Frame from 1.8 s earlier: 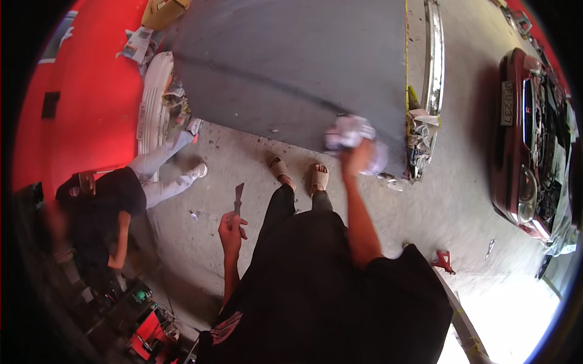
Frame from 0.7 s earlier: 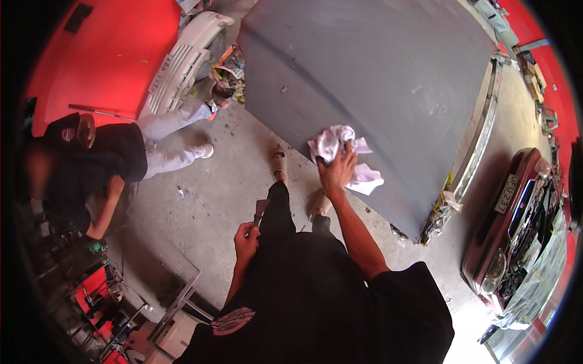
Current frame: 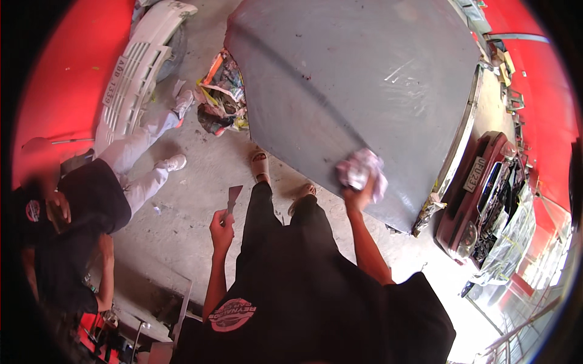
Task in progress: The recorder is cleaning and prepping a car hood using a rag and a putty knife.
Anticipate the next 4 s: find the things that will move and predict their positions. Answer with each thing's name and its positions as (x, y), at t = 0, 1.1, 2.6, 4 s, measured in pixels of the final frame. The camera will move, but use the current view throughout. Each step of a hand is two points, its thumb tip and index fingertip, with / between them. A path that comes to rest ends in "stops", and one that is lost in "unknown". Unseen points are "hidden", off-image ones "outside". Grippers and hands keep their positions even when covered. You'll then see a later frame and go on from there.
white cloth rag: (362, 173) (353, 173) (283, 268) (303, 262)
putty knife: (231, 200) (258, 196) (376, 211) (389, 216)
left hand: (231, 214)/(229, 211) (249, 209)/(246, 204) (366, 207)/(371, 209) (380, 215)/(384, 213)
right hand: (349, 177)/(362, 164) (338, 184)/(356, 172) (288, 271)/(287, 272) (305, 266)/(304, 265)

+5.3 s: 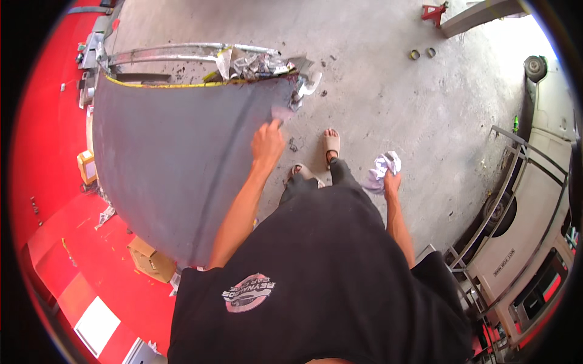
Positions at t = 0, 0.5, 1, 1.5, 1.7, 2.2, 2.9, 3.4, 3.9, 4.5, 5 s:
white cloth rag: (383, 170) (387, 169) (383, 166) (387, 160) (388, 162) (383, 160) (383, 150) (380, 159) stops
putty knife: (280, 116) (276, 103) (277, 108) (272, 90) (281, 109) (271, 97) (275, 100) (285, 92) (283, 103) (286, 102) (287, 89)
left hand: (278, 133)/(277, 124) (279, 116)/(277, 109) (282, 122)/(279, 114) (281, 109)/(278, 103) (284, 117)/(280, 111) (279, 114)/(275, 108) (285, 117)/(281, 111) (291, 110)/(288, 102) (288, 118)/(285, 111) (293, 116)/(290, 108) (293, 111)/(290, 104)
right hand: (388, 169)/(390, 168) (393, 166)/(394, 164) (388, 167)/(390, 163) (391, 161)/(393, 159) (392, 158)/(394, 156) (388, 157)/(388, 155) (388, 148)/(390, 145) (384, 155)/(386, 153) stops

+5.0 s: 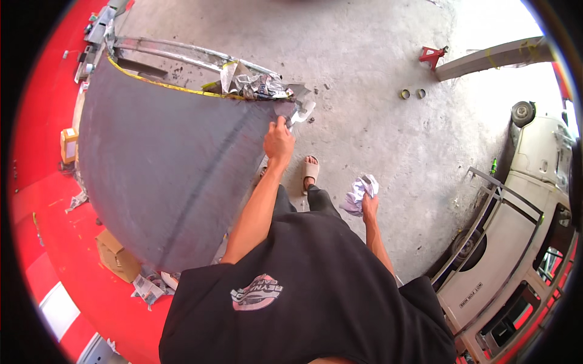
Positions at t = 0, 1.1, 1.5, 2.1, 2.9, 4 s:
putty knife: (283, 112) (291, 125) (286, 123) (286, 117) stops

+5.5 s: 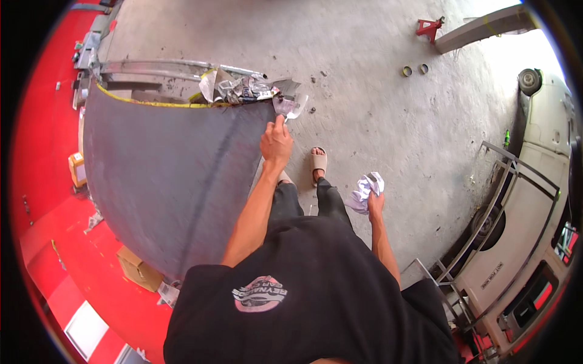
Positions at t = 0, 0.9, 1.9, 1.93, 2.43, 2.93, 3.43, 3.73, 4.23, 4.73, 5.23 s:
white cloth rag: (366, 191) (369, 190) (367, 188) (366, 187) (368, 189) (316, 138) (256, 132) (255, 129) (198, 233) (183, 260) (192, 230)
putty knife: (282, 109) (282, 126) (285, 103) (283, 102) (280, 121) (246, 171) (242, 241) (237, 240) (218, 284) (254, 300) (204, 281)
left hand: (284, 128)/(283, 119) (285, 140)/(283, 132) (285, 128)/(283, 122) (284, 125)/(282, 119) (283, 138)/(281, 131) (246, 186)/(242, 179) (251, 250)/(247, 248) (247, 248)/(242, 247) (227, 287)/(223, 288) (261, 302)/(259, 304) (211, 283)/(209, 284)
right hand: (371, 190)/(373, 187) (373, 188)/(375, 185) (370, 191)/(372, 185) (370, 190)/(371, 185) (373, 189)/(375, 185) (316, 148)/(321, 135) (269, 153)/(252, 130) (264, 148)/(255, 129) (212, 241)/(195, 244) (195, 268)/(190, 272) (210, 235)/(194, 238)

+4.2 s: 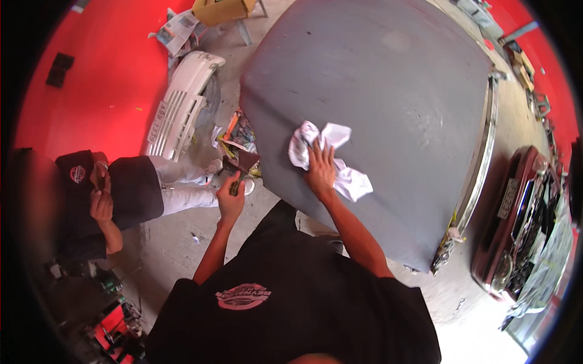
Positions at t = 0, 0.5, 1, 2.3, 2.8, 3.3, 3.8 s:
white cloth rag: (326, 157) (265, 96) (333, 150) (346, 159) stops
putty knife: (244, 167) (218, 212) (248, 145) (260, 132) (242, 104) (245, 116) (242, 89)
left hand: (242, 183)/(239, 175) (221, 227)/(215, 221) (250, 160)/(245, 153) (261, 141)/(257, 138) (242, 115)/(238, 113) (243, 129)/(242, 126) (243, 98)/(240, 98)
right hand: (311, 169)/(310, 146) (250, 111)/(241, 100) (321, 170)/(321, 148) (329, 173)/(336, 154) (327, 177)/(332, 156) stops

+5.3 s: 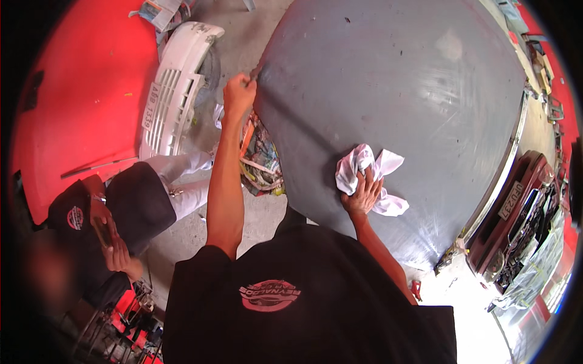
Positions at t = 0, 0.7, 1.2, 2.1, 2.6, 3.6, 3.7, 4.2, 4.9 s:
putty knife: (255, 73) (268, 87) (260, 80) (260, 84) (259, 76) (256, 80) (249, 75) (268, 86) (289, 133)
left hand: (254, 82)/(249, 83) (262, 98)/(257, 97) (255, 90)/(249, 88) (259, 94)/(257, 96) (258, 93)/(253, 92) (255, 92)/(250, 94) (247, 93)/(243, 95) (270, 106)/(265, 101) (287, 148)/(283, 142)
right hand: (348, 191)/(357, 173) (350, 192)/(361, 173) (346, 190)/(357, 174) (347, 191)/(357, 174) (345, 193)/(355, 175) (348, 192)/(356, 174) (345, 193)/(353, 175) (349, 188)/(357, 171) (334, 181)/(350, 158)

